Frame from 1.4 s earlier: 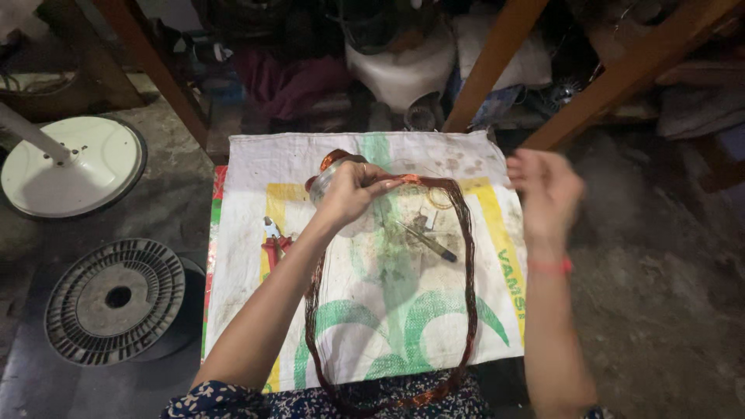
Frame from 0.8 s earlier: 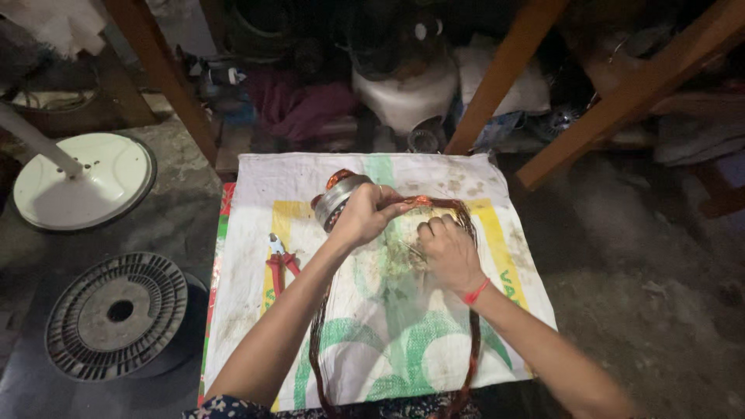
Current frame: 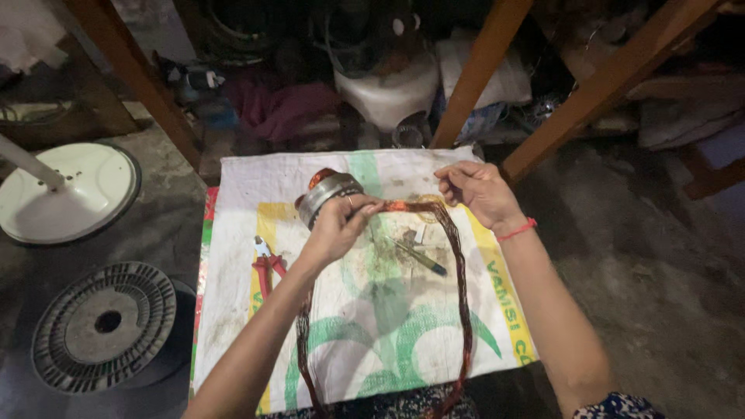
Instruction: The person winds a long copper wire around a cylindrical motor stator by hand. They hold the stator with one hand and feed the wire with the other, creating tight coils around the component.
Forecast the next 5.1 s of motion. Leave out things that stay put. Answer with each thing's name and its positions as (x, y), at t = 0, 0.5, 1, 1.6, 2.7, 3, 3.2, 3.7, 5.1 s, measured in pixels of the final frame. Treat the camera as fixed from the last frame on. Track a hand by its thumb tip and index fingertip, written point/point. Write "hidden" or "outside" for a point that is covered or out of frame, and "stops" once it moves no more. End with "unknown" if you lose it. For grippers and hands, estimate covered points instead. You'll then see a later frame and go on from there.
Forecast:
looped bundle of copper wire: (452, 235) (441, 225) (440, 261) (429, 254) (424, 249) (429, 252) (428, 246) (416, 195) (435, 198)
left hand: (376, 207)/(384, 205) (362, 205)/(370, 202) (367, 229)/(353, 173) (384, 217)/(388, 217) (389, 218)/(388, 221) (395, 221)/(397, 228) (386, 211)/(392, 214) (392, 173)/(398, 186) (391, 178)/(396, 180)
right hand: (454, 173)/(441, 177) (421, 263)/(433, 198) (399, 221)/(395, 235) (415, 224)/(413, 216) (422, 206)/(422, 213) (433, 189)/(433, 189) (439, 148)/(442, 143) (416, 197)/(433, 170) (380, 161)/(385, 161)

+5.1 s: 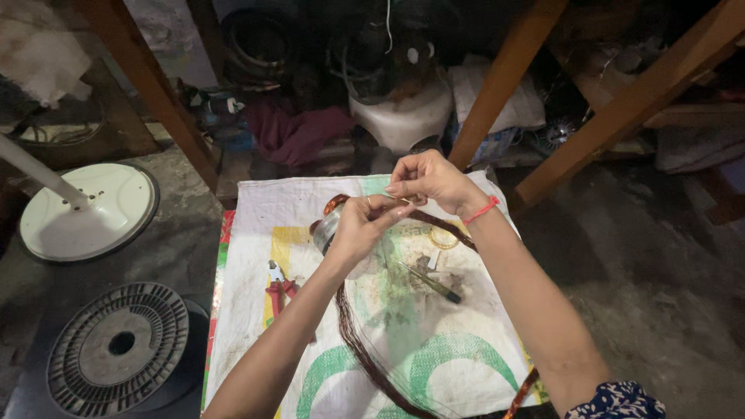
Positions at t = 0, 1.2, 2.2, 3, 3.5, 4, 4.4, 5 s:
looped bundle of copper wire: (448, 228) (456, 244) (474, 247) (465, 245) (449, 229) (487, 249) (483, 247) (458, 255)
left hand: (403, 208)/(408, 209) (407, 207)/(401, 211) (410, 205)/(402, 212) (419, 227)/(412, 228) (410, 212)/(402, 223) (412, 214)/(400, 225) (406, 215)/(398, 225) (403, 241)/(396, 239)
right hand: (392, 190)/(397, 191) (406, 212)/(402, 213) (404, 237)/(407, 227) (416, 220)/(415, 222) (469, 215)/(469, 217) (410, 243)/(416, 229) (400, 243)/(400, 230) (405, 228)/(407, 228)

